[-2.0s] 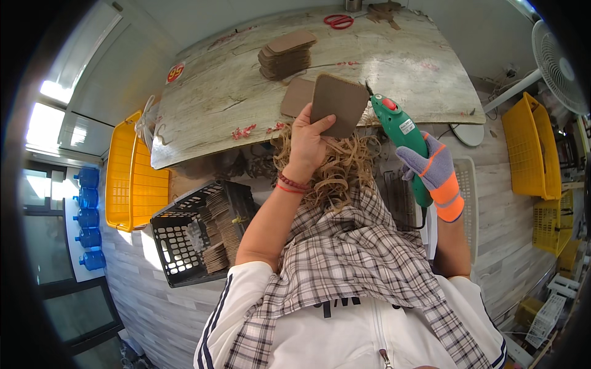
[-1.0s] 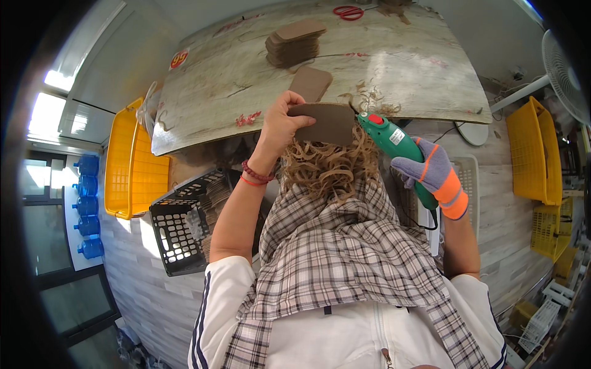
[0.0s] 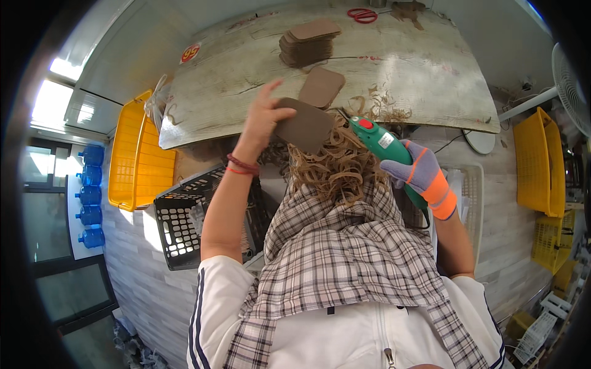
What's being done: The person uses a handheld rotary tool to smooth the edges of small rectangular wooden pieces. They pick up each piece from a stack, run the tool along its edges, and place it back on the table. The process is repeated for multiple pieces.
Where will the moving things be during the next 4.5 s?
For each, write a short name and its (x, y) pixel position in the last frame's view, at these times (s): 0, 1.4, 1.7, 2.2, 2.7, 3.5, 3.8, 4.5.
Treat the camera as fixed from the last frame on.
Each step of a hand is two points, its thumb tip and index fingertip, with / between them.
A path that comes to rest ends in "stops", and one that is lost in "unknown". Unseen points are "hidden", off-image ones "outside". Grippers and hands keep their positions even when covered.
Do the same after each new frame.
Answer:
green electric cutter: (387, 148) (405, 137) (409, 134) (420, 133) (409, 152) (397, 159) (390, 158) (400, 153)
brown rounded rectangular piece: (302, 125) (249, 103) (249, 103) (249, 103) (249, 103) (249, 103) (249, 103) hidden
brown rounded rectangular piece: (321, 87) (341, 65) (356, 79) (363, 101) (347, 118) (325, 130) (334, 142) (244, 101)
left hand: (294, 115)/(287, 83) (344, 81)/(333, 70) (359, 95)/(349, 81) (358, 115)/(355, 98) (333, 127)/(340, 110) (317, 116)/(316, 108) (333, 130)/(333, 122) (236, 95)/(226, 86)
right hand: (381, 165)/(387, 155) (395, 148)/(402, 144) (398, 144)/(405, 143) (410, 144)/(416, 139) (404, 168)/(410, 155) (394, 178)/(397, 165) (386, 177)/(393, 166) (394, 165)/(401, 157)

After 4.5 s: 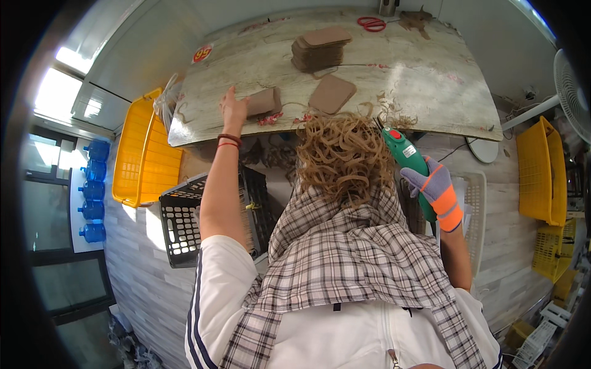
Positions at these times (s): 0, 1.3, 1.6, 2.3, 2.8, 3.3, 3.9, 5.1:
green electric cutter: (408, 159) (410, 140) (417, 134) (417, 134) (426, 148) (411, 151) (405, 163) (409, 157)
brown rounded rectangular piece: (332, 94) (358, 79) (374, 98) (375, 105) (363, 110) (363, 136) (340, 130) (253, 103)
left hand: (250, 96)/(241, 86) (360, 91)/(349, 78) (373, 111)/(367, 96) (375, 119)/(368, 104) (352, 122)/(355, 100) (346, 144)/(355, 124) (331, 118)/(330, 110) (274, 92)/(263, 77)
right hand: (402, 171)/(409, 163) (401, 151)/(408, 148) (407, 144)/(412, 144) (407, 144)/(412, 144) (418, 163)/(423, 155) (405, 167)/(411, 158) (402, 180)/(406, 170) (403, 170)/(409, 163)

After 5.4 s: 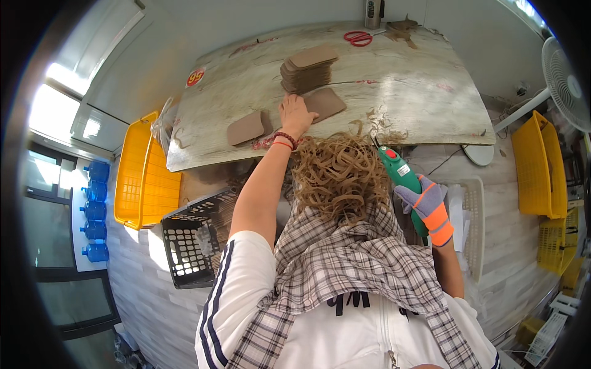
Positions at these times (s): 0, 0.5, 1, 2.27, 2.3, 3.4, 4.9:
green electric cutter: (403, 177) (401, 161) (400, 155) (413, 146) (414, 146) (408, 170) (407, 165)
brown rounded rectangular piece: (323, 104) (334, 93) (355, 98) (371, 126) (371, 126) (345, 154) (245, 127)
left hand: (315, 114)/(302, 100) (324, 101)/(319, 93) (346, 104)/(339, 95) (363, 135)/(359, 123) (362, 136)/(358, 124) (329, 142)/(328, 132) (231, 116)/(223, 107)
right hand: (398, 188)/(405, 181) (393, 172)/(401, 166) (390, 166)/(397, 164) (402, 159)/(409, 155) (403, 160)/(410, 155) (405, 186)/(408, 179) (402, 176)/(407, 171)

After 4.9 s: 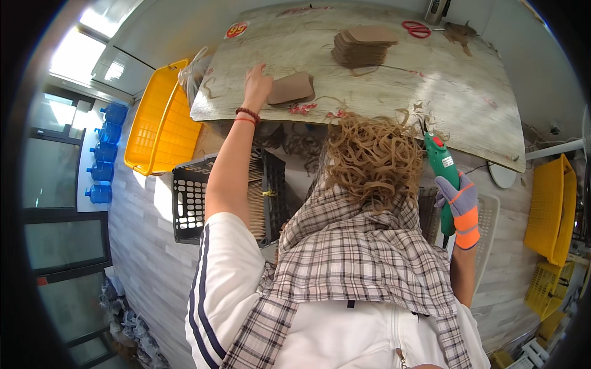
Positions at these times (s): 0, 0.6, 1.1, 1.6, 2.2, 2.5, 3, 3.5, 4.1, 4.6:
green electric cutter: (444, 168) (443, 173) (439, 173) (436, 174) (436, 165) (440, 157) (448, 158) (459, 154) (447, 177) (445, 176)
tall stack of brown pieces: (361, 49) (370, 52) (384, 76) (374, 84) stops
brown rounded rectangular piece: (372, 34) (377, 36) (387, 68) (387, 73) (370, 55) (386, 69) (407, 90) (415, 111) (395, 127) (383, 139)
left hand: (271, 75)/(264, 64) (371, 58)/(364, 33) (378, 80)/(367, 55) (376, 79)/(365, 59) (363, 58)/(359, 51) (384, 79)/(374, 65) (409, 103)/(400, 86) (414, 125)/(409, 107) (382, 136)/(391, 116) (373, 134)/(373, 119)
right hand: (438, 178)/(442, 174) (435, 182)/(440, 178) (432, 183)/(438, 179) (427, 184)/(435, 178) (427, 175)/(434, 168) (429, 168)/(435, 164) (435, 167)/(442, 164) (446, 166)/(452, 161) (438, 195)/(449, 177) (437, 193)/(443, 181)

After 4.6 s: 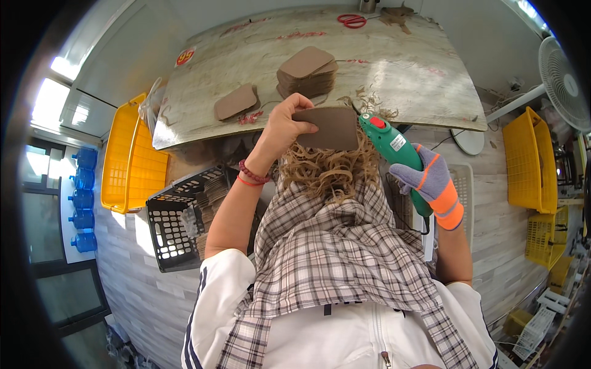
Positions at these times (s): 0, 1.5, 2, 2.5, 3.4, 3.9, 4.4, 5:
green electric cutter: (397, 149) (377, 153) (384, 157) (387, 156) (385, 134) (402, 130) (389, 149) (380, 154)
brown rounded rectangular piece: (326, 128) (245, 105) (233, 102) stops
brown rounded rectangular piece: (306, 62) (306, 62) (306, 62) (309, 59) (327, 75) (347, 103) (330, 127) (297, 131)
left hand: (316, 126)/(313, 112) (235, 101)/(228, 87) (281, 71)/(265, 58) (301, 69)/(287, 59) (329, 89)/(318, 78) (343, 117)/(340, 102) (319, 136)/(325, 118) (294, 120)/(290, 111)
right hand: (392, 168)/(397, 156) (372, 170)/(380, 159) (379, 171)/(388, 161) (381, 169)/(390, 160) (374, 148)/(384, 143) (392, 147)/(399, 139) (384, 169)/(392, 154) (378, 174)/(384, 163)

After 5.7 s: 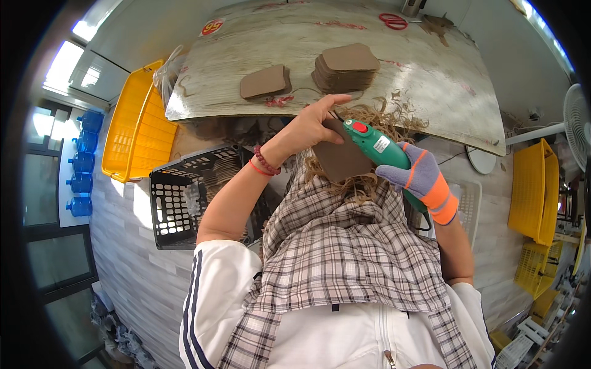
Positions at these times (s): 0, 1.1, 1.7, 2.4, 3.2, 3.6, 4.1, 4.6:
green electric cutter: (380, 149) (405, 165) (413, 168) (422, 170) (415, 169) (416, 165) (421, 149) (429, 142)
brown rounded rectangular piece: (340, 152) (277, 77) (277, 77) (269, 67) (263, 80) stops
brown rounded rectangular piece: (349, 57) (349, 57) (349, 57) (349, 57) (354, 59) (354, 48) (371, 61) (390, 90)
left hand: (339, 141)/(349, 107) (278, 102)/(266, 103) (325, 118)/(335, 115) (260, 65)/(259, 58) (340, 68)/(329, 47) (339, 58)/(327, 49) (364, 73)/(353, 59) (385, 104)/(377, 88)
right hand: (379, 172)/(385, 158) (400, 178)/(407, 170) (407, 180)/(413, 171) (414, 180)/(421, 175) (408, 181)/(416, 174) (409, 176)/(417, 169) (410, 160)/(416, 155) (415, 154)/(423, 151)

